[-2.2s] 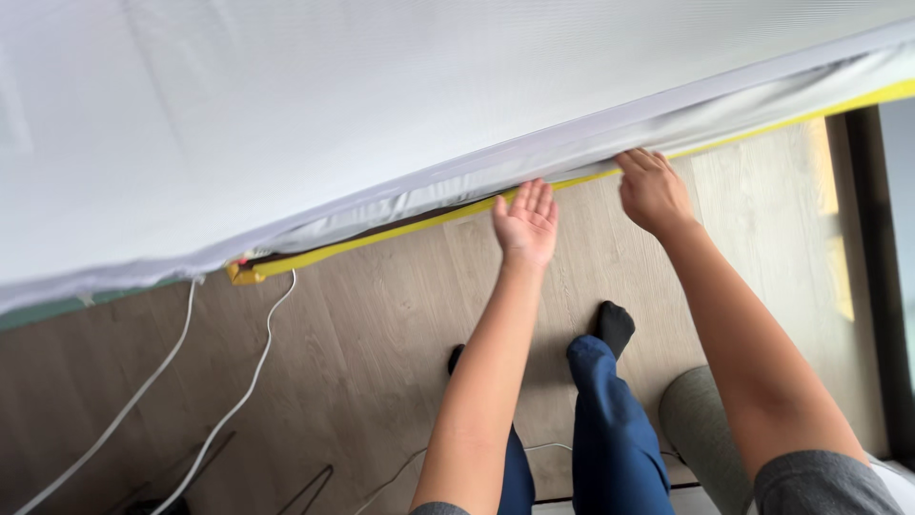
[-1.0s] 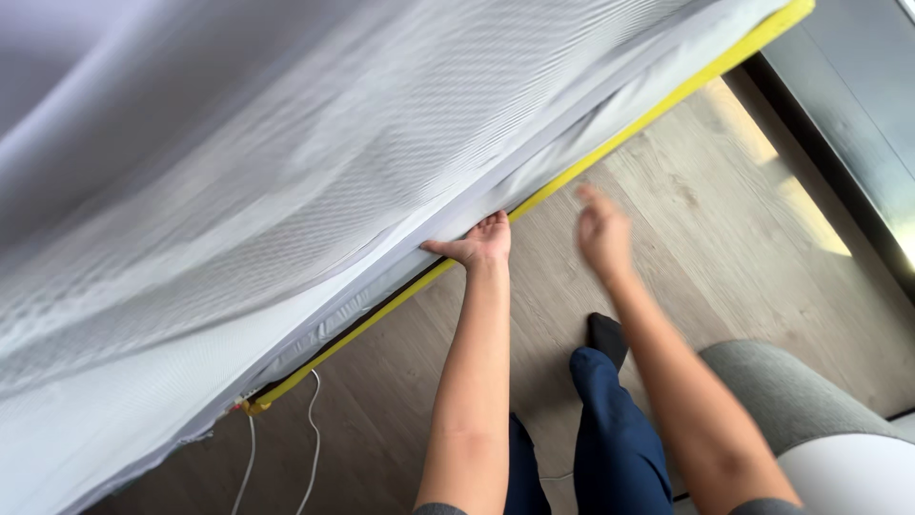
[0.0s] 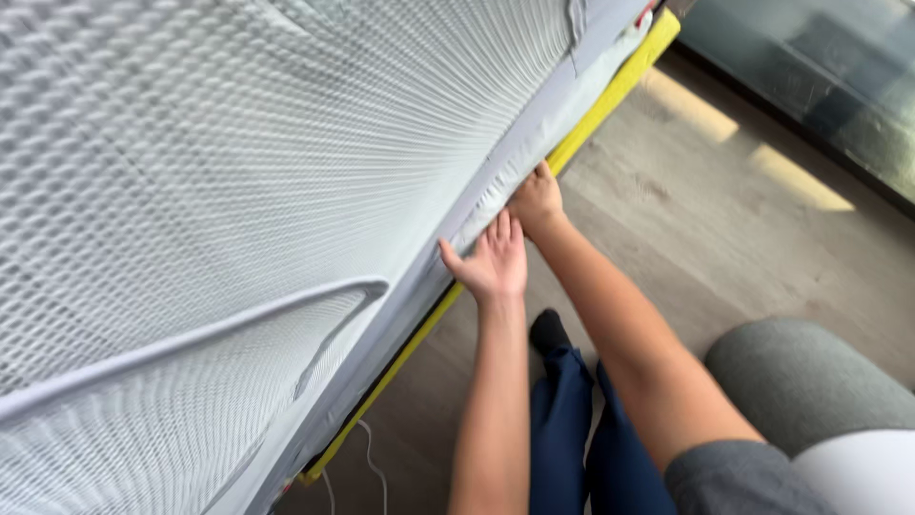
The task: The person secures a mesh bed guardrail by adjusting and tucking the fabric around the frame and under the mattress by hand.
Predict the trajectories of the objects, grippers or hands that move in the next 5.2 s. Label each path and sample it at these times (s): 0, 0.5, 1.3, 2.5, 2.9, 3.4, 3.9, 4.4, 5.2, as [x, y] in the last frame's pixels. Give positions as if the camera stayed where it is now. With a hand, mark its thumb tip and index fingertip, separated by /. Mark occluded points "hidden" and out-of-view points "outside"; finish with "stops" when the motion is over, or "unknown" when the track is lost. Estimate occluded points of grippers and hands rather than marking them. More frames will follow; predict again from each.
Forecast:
light gray bed sheet: [500, 189] [532, 159] [494, 211] outside stops
left hand: [443, 249]/[489, 212] [469, 216]/[504, 176] [439, 328]/[454, 317] outside outside outside outside [39, 513]/[53, 502] [87, 386]/[100, 381]
right hand: [502, 203]/[503, 176] [617, 82]/[559, 91] [550, 158]/[549, 158] outside outside outside outside outside/[110, 504] [144, 412]/[157, 404]

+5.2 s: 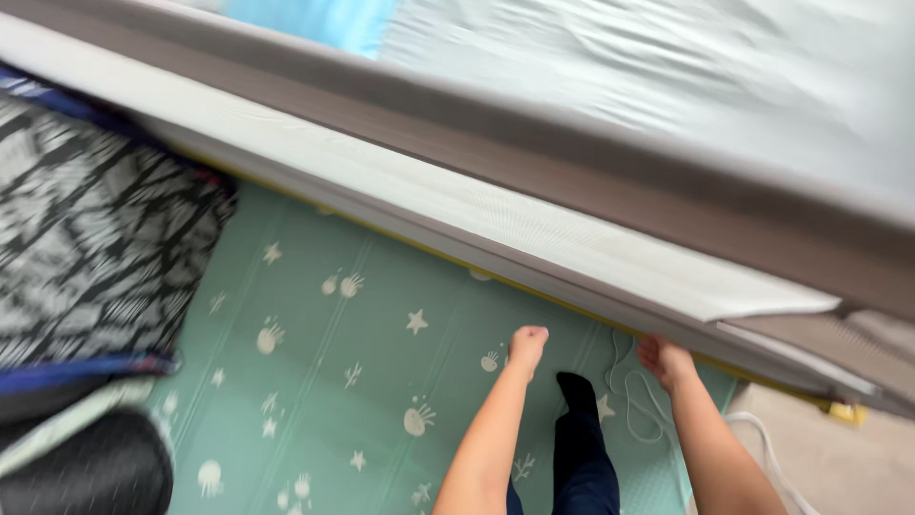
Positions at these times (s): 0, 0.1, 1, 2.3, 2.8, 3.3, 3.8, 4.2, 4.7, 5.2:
light gray bed sheet: [643, 72] [643, 72] [583, 309] [677, 343] [702, 348] [685, 344] [689, 344] [574, 301] [518, 268] [508, 279]
left hand: [547, 331]/[546, 332] [547, 316]/[545, 318] [537, 300]/[543, 302] [667, 342]/[669, 351] [702, 363]/[703, 360] [684, 352]/[690, 351] [673, 355]/[674, 360] [517, 292]/[524, 285] [488, 252]/[494, 263] [481, 275]/[488, 288]
right hand: [648, 330]/[641, 330] [649, 327]/[644, 327] [630, 342]/[625, 353] [736, 371]/[734, 374] [786, 380]/[769, 371] [776, 379]/[763, 367] [782, 398]/[761, 379] [599, 321]/[588, 322] [548, 287]/[542, 292] [546, 306]/[535, 317]

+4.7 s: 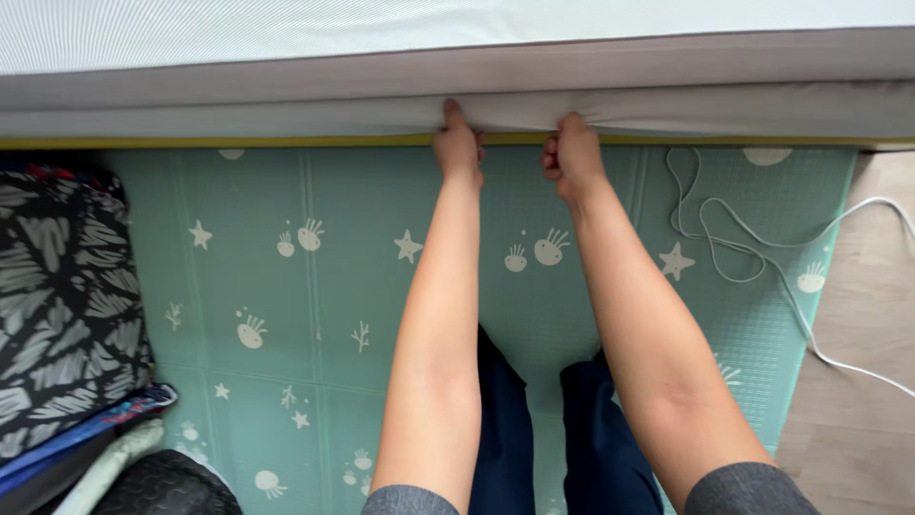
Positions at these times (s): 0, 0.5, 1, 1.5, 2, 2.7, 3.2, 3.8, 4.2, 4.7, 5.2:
light gray bed sheet: [508, 112] [506, 131] [315, 110] [297, 128] [197, 117] [131, 120] [76, 124] outside outside outside [33, 117]
left hand: [451, 104]/[468, 119] [455, 145]/[474, 162] [286, 98]/[319, 122] [284, 152]/[306, 156] [153, 100]/[178, 120] [102, 127]/[124, 135] [28, 132]/[55, 140] outside outside outside [0, 130]/[32, 111]
right hand: [566, 120]/[559, 132] [573, 151]/[560, 175] [327, 159]/[305, 104] [338, 160]/[342, 152] [228, 144]/[229, 105] [169, 144]/[174, 132] [128, 136]/[137, 137] [21, 123]/[27, 121] [17, 134]/[26, 134] [3, 131]/[9, 130] [5, 174]/outside

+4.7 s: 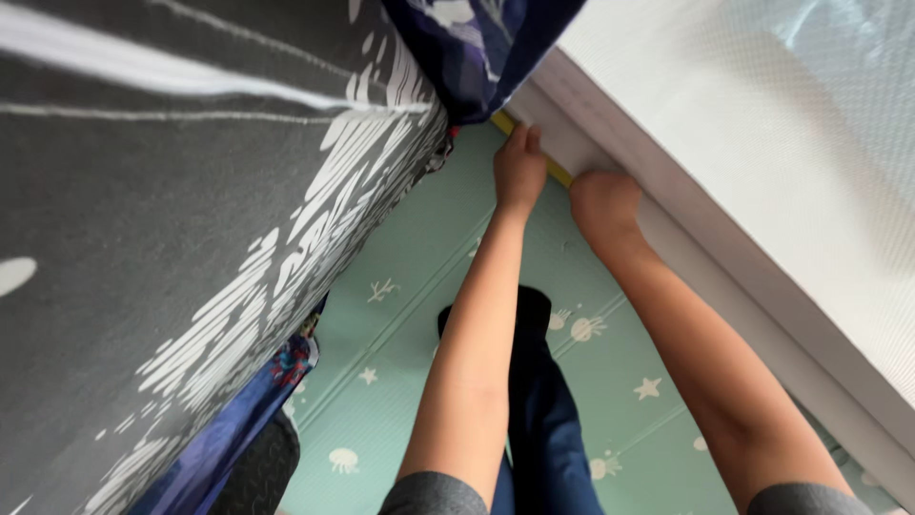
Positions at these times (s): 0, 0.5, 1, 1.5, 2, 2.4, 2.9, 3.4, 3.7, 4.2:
light gray bed sheet: [569, 150] [624, 204] [629, 203] [634, 203] [649, 203] [656, 228] [674, 241] [705, 284] [721, 292] [736, 298]
left hand: [538, 129]/[539, 139] [564, 167]/[596, 167] [549, 148]/[571, 140] [580, 196]/[618, 205] [585, 165]/[627, 158] [573, 165]/[607, 151] [635, 233]/[647, 214] [651, 212]/[649, 186] [649, 272]/[666, 276] [684, 272]/[724, 268]
right hand: [591, 195]/[594, 196] [621, 292]/[645, 259] [623, 260]/[652, 234] [641, 234]/[638, 229] [641, 221]/[646, 211] [639, 275]/[661, 245] [648, 249]/[659, 232] [707, 361]/[731, 341] [723, 349]/[745, 325] [725, 325]/[728, 301]

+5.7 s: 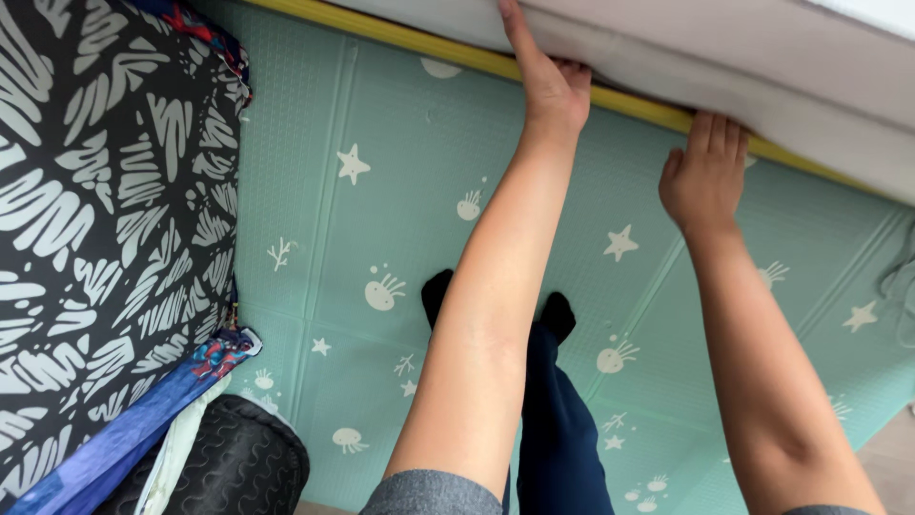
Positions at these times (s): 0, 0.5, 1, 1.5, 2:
light gray bed sheet: [643, 72] [685, 80] [720, 98] [732, 104] [880, 156]
left hand: [502, 22]/[533, 18] [577, 83]/[650, 74] [573, 59]/[617, 42] [619, 42]/[655, 31] [669, 133]/[722, 128]
right hand: [677, 154]/[710, 110] [661, 147]/[690, 93] [637, 156]/[667, 92] [655, 183]/[677, 140] [785, 193]/[818, 152]

